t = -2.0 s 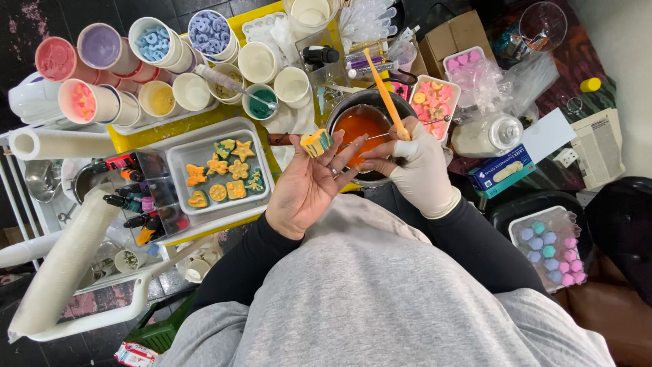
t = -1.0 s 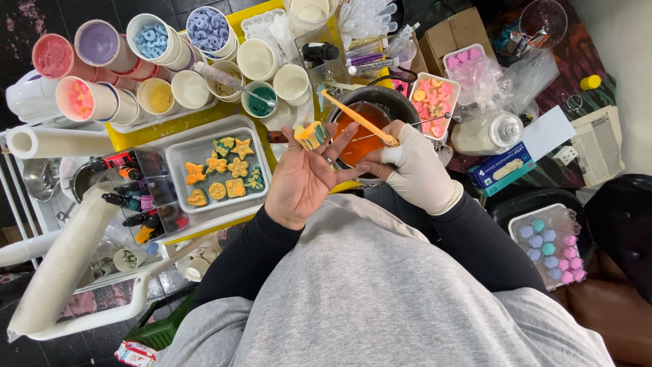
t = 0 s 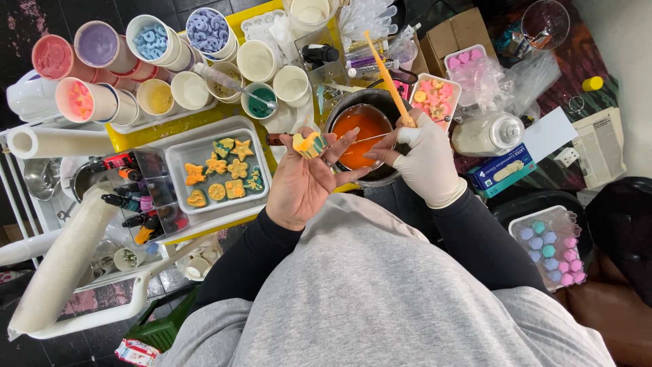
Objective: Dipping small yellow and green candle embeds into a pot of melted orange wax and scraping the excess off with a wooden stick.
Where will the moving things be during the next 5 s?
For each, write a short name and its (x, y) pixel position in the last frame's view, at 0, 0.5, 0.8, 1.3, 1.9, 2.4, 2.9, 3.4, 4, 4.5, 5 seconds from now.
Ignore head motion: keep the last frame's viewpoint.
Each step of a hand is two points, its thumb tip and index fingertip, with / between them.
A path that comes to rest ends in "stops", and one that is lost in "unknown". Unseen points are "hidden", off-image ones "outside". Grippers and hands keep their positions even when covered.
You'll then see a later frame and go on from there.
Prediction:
yellow and green bird-shaped candle embed: (309, 145) (299, 144) (305, 152) (321, 169) (298, 145) (311, 164) (334, 182) (330, 185) (335, 164) (349, 189) (323, 217)
wax-coated wooden stick: (388, 81) (377, 118) (379, 91) (374, 96) (395, 98) (394, 92) (376, 108) (393, 83) (369, 108) (380, 89) (386, 88)
left hand: (288, 137)/(314, 141) (277, 137)/(303, 137) (284, 141)/(310, 150) (296, 158)/(321, 162) (282, 140)/(303, 137) (284, 152)/(311, 158) (308, 176)/(330, 172) (299, 176)/(326, 175) (307, 149)/(332, 157) (323, 170)/(344, 180) (298, 213)/(322, 210)
right hand: (371, 159)/(379, 148) (367, 173)/(369, 160) (368, 159)/(367, 153) (368, 161)/(377, 150) (365, 179)/(369, 163) (375, 158)/(376, 154) (364, 175)/(369, 168) (373, 165)/(380, 154) (361, 185)/(362, 162) (367, 160)/(372, 152) (371, 161)/(380, 151)

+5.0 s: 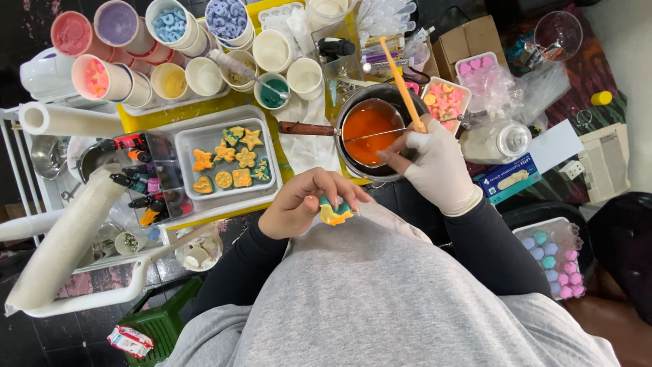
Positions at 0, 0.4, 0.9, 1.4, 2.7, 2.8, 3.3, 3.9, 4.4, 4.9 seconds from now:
yellow and green bird-shaped candle embed: (335, 211) (353, 204) (361, 161) (357, 154) (305, 165) (303, 164) (325, 173) (363, 167) stops
wax-coated wooden stick: (402, 87) (398, 104) (431, 108) (429, 101) (423, 68) (422, 69) (428, 86) (426, 92) (425, 102) (435, 99)
left hand: (311, 206)/(334, 205) (334, 203)/(350, 198) (370, 181)/(353, 153) (366, 169)/(347, 152) (278, 161)/(309, 148) (302, 173)/(307, 145) (332, 189)/(329, 165) (361, 178)/(362, 157) stops
right hand: (383, 159)/(392, 150) (372, 187)/(369, 169) (378, 203)/(378, 173) (368, 185)/(375, 171) (394, 138)/(402, 132) (392, 138)/(402, 133) (390, 158)/(395, 150) (374, 166)/(378, 160) (376, 163)/(382, 155) (378, 152)/(382, 150)

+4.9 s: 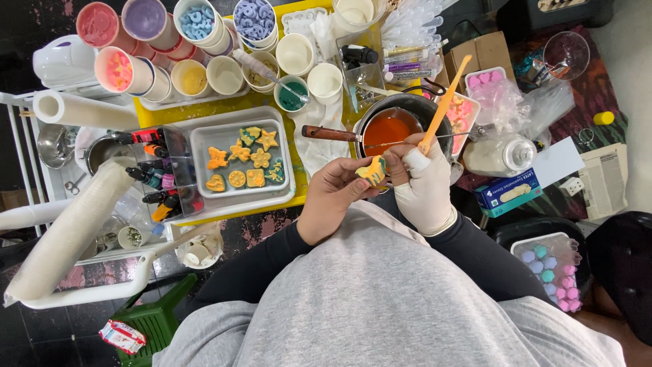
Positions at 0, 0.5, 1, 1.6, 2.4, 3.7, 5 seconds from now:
yellow and green bird-shaped candle embed: (372, 171) (375, 172) (375, 169) (366, 172) (287, 172) (216, 124) (210, 136)
wax-coated wooden stick: (444, 105) (443, 89) (450, 90) (427, 95) (449, 83) (412, 124) (398, 158)
left hand: (365, 181)/(371, 162) (365, 179)/(372, 162) (364, 177)/(369, 162) (356, 181)/(361, 165) (300, 183)/(286, 168) (225, 128)/(215, 121) (384, 169)/(385, 149)
right hand: (385, 155)/(389, 153) (385, 164)/(392, 162) (390, 162)/(390, 152) (394, 162)/(403, 152) (406, 147)/(406, 149) (418, 183)/(400, 170) (421, 166)/(424, 155)

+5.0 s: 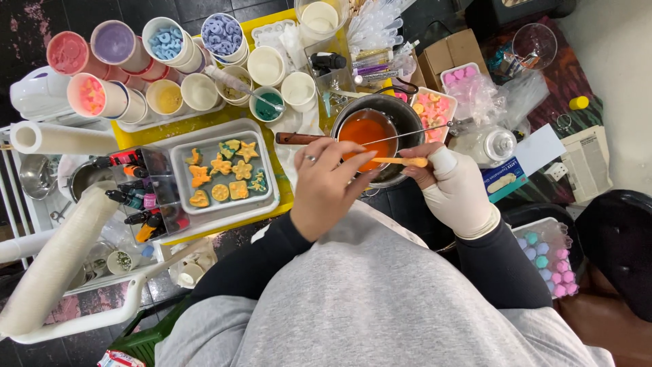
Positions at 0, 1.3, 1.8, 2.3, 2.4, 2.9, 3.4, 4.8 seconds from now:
wax-coated wooden stick: (382, 160) (375, 158) (373, 153) (379, 159) (380, 160) (373, 162) (374, 162) (370, 181)
left hand: (370, 172)/(368, 153) (398, 170)/(403, 155) (400, 163)/(402, 150) (392, 167)/(395, 155) (388, 169)/(396, 155) (385, 175)/(398, 162) (380, 172)/(393, 160) (373, 196)/(374, 204)
right hand: (405, 166)/(407, 155) (412, 158)/(423, 158) (414, 142)/(423, 143) (412, 168)/(421, 143) (410, 172)/(413, 157) (394, 178)/(410, 168) (392, 189)/(415, 143) (384, 202)/(377, 207)

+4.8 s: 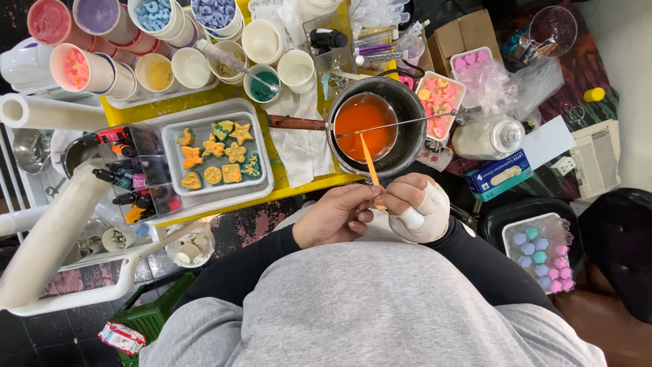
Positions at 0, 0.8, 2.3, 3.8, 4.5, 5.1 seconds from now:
wax-coated wooden stick: (372, 171) (358, 161) (360, 161) (362, 190) stops
left hand: (375, 187)/(375, 195) (360, 189)/(359, 199) (348, 200)/(353, 220) (356, 216)/(343, 236) (357, 221)/(343, 241) (358, 221)/(344, 243)
right hand: (385, 194)/(377, 198) (394, 179)/(386, 177) (354, 179)/(341, 189) (363, 175)/(356, 184) (366, 173)/(358, 181) (368, 173)/(362, 181)

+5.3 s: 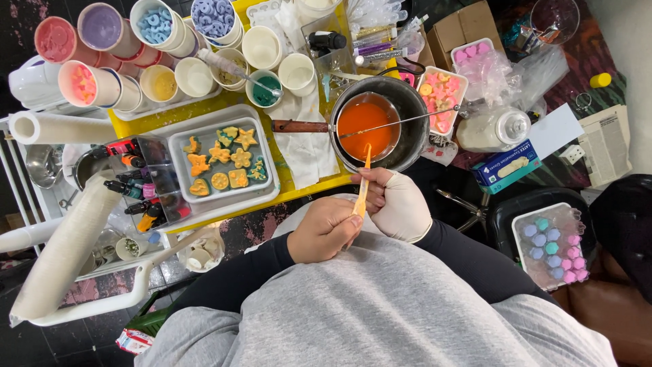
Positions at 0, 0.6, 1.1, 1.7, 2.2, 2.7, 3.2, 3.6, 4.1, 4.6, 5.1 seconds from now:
wax-coated wooden stick: (363, 191) (364, 192) (365, 193) (368, 197) (364, 177) (360, 174) (359, 161) (367, 163) (363, 178) (363, 190) (364, 194)
left hand: (357, 218)/(344, 241) (360, 221)/(345, 242) (360, 228)/(346, 239) (360, 237)/(342, 247) (346, 214)/(338, 222) (345, 216)/(327, 214) (344, 200)/(333, 207) (349, 204)/(345, 215) (352, 219)/(335, 232) (355, 232)/(337, 240) (356, 238)/(336, 244)
right hand: (366, 170)/(360, 178) (366, 169)/(360, 176) (370, 165)/(362, 173) (373, 162)/(365, 169) (385, 143)/(372, 153) (381, 147)/(370, 160) (348, 183)/(339, 185) (358, 176)/(351, 180) (367, 172)/(362, 175) (372, 166)/(366, 169) (376, 164)/(369, 168)

